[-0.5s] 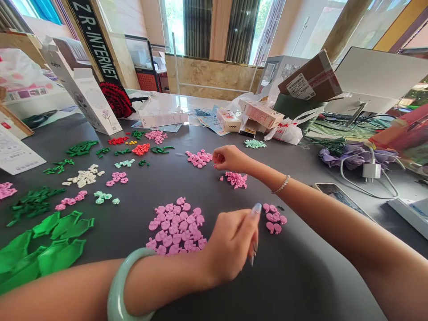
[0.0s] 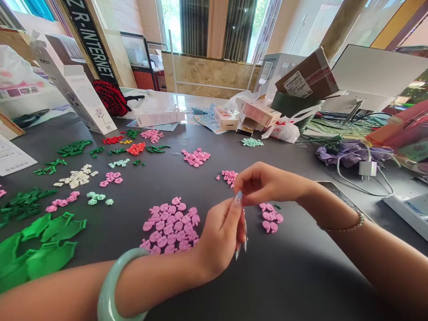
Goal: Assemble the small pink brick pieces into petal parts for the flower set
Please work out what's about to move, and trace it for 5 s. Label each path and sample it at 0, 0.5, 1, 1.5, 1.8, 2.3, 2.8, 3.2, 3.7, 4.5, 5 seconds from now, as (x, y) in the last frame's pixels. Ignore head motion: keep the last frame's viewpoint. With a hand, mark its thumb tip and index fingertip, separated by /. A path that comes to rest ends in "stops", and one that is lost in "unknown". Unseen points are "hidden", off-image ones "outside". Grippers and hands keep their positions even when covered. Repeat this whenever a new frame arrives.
tiny pink connector brick: (218, 177) (218, 178) (225, 173) (235, 197) hidden hidden hidden hidden hidden hidden hidden
left hand: (242, 195)/(242, 225) (241, 198)/(241, 225) (237, 193)/(240, 220) (234, 190)/(237, 218) (235, 196)/(236, 221) (229, 197)/(234, 221) (232, 199)/(236, 223) (240, 200)/(244, 237) (278, 255)/(254, 277) (270, 235)/(252, 266) (236, 188)/(239, 218)
right hand: (241, 207)/(241, 204) (221, 178)/(218, 177) (225, 178)/(227, 180) (234, 200)/(237, 201) (235, 205)/(241, 205) (232, 211)/(238, 207) (234, 210)/(240, 207) (238, 202)/(239, 203) (240, 195)/(231, 200) (235, 199)/(238, 200) (236, 203)/(234, 205)

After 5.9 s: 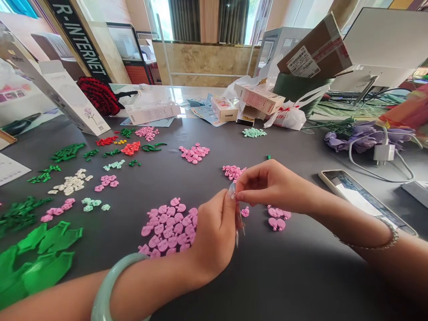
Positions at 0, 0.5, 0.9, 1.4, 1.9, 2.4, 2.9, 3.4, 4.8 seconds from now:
small pink brick petal: hidden hidden hidden (235, 193) (233, 193) (235, 192) (231, 190) (230, 192) (257, 213)
left hand: (233, 189)/(237, 217) (238, 190)/(248, 213) (238, 194)/(247, 219) (231, 186)/(240, 213) (230, 187)/(231, 214) (232, 191)/(236, 219) (226, 182)/(230, 210) (228, 189)/(232, 217) (242, 195)/(241, 230)
right hand: (235, 197)/(238, 204) (234, 195)/(242, 203) (236, 197)/(243, 205) (234, 193)/(237, 198) (235, 194)/(244, 201) (234, 191)/(251, 207) (232, 193)/(243, 206) (231, 195)/(240, 208) (261, 212)/(279, 208)

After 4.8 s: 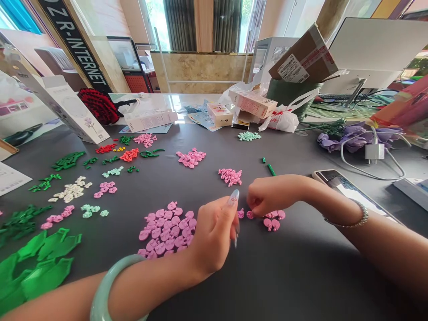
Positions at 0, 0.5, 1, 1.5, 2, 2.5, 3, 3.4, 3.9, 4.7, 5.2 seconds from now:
small pink brick petal: hidden hidden hidden hidden hidden (202, 170) (223, 189) (230, 202) (230, 200) (231, 200) (232, 204)
left hand: (233, 197)/(233, 230) (260, 229)/(237, 248) (259, 230)/(236, 248) (258, 229)/(237, 251) (257, 228)/(235, 251) (254, 225)/(238, 257) (216, 183)/(230, 215) (224, 189)/(227, 218) (226, 185)/(227, 215) (227, 187)/(227, 216) (228, 190)/(229, 219)
right hand: (255, 213)/(271, 209) (237, 182)/(237, 184) (236, 183)/(236, 187) (218, 166)/(215, 168) (202, 168)/(201, 172) (204, 173)/(203, 173) (224, 191)/(231, 195) (229, 204)/(230, 205) (229, 207)/(231, 203) (233, 200)/(236, 197) (226, 201)/(228, 200)

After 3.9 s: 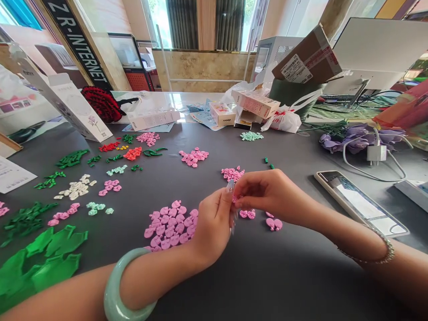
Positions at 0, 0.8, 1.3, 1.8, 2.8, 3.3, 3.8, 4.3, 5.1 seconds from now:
small pink brick petal: (235, 200) (236, 200) (237, 204) (236, 207) (233, 211) (233, 212) (249, 197) stops
left hand: (231, 185)/(232, 214) (233, 187)/(232, 215) (233, 189)/(234, 218) (232, 192)/(233, 222) (228, 196)/(235, 223) (227, 196)/(237, 221) (246, 204)/(246, 243) (257, 215)/(249, 252) (270, 235)/(250, 266)
right hand: (234, 206)/(237, 203) (239, 200)/(241, 196) (233, 201)/(234, 200) (232, 207)/(234, 204) (226, 210)/(231, 206) (230, 208)/(233, 203) (250, 202)/(253, 202) (248, 183)/(249, 188) (213, 153)/(207, 158)

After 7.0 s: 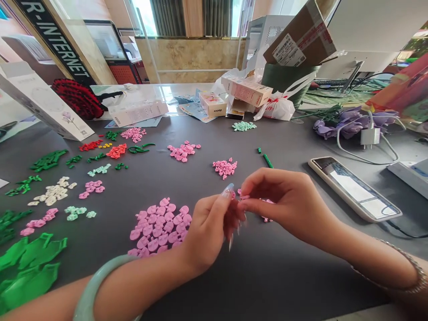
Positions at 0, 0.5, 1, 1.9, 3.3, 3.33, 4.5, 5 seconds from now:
small pink brick petal: (235, 204) (244, 193) (238, 192) (246, 196) hidden hidden (238, 199) (248, 182)
left hand: (236, 189)/(239, 220) (236, 190)/(240, 226) (229, 186)/(233, 215) (232, 191)/(232, 222) (234, 209)/(234, 236) (233, 209)/(234, 236) (226, 191)/(231, 222) (224, 185)/(230, 222)
right hand: (236, 205)/(247, 205) (237, 192)/(232, 188) (242, 186)/(250, 181) (240, 205)/(242, 193) (243, 218)/(245, 211) (242, 218)/(245, 211) (232, 208)/(236, 206) (248, 181)/(247, 185)

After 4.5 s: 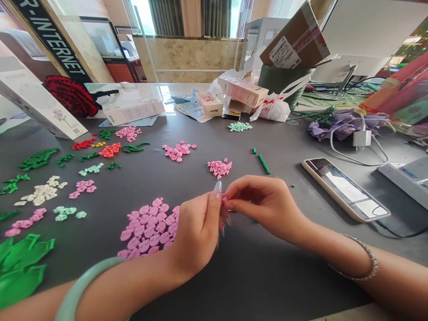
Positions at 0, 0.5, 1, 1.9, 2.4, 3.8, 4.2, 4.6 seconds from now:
small pink brick petal: (223, 200) (237, 182) (239, 198) (230, 203) (230, 203) hidden hidden hidden
left hand: (219, 192)/(223, 223) (216, 186)/(222, 222) (217, 186)/(219, 226) (218, 193)/(214, 238) stops
right hand: (223, 208)/(228, 206) (242, 181)/(241, 185) (245, 191)/(242, 198) (226, 171)/(224, 173) (222, 168)/(219, 172) (194, 144)/(187, 146) (190, 147)/(188, 149) (192, 147)/(191, 149)

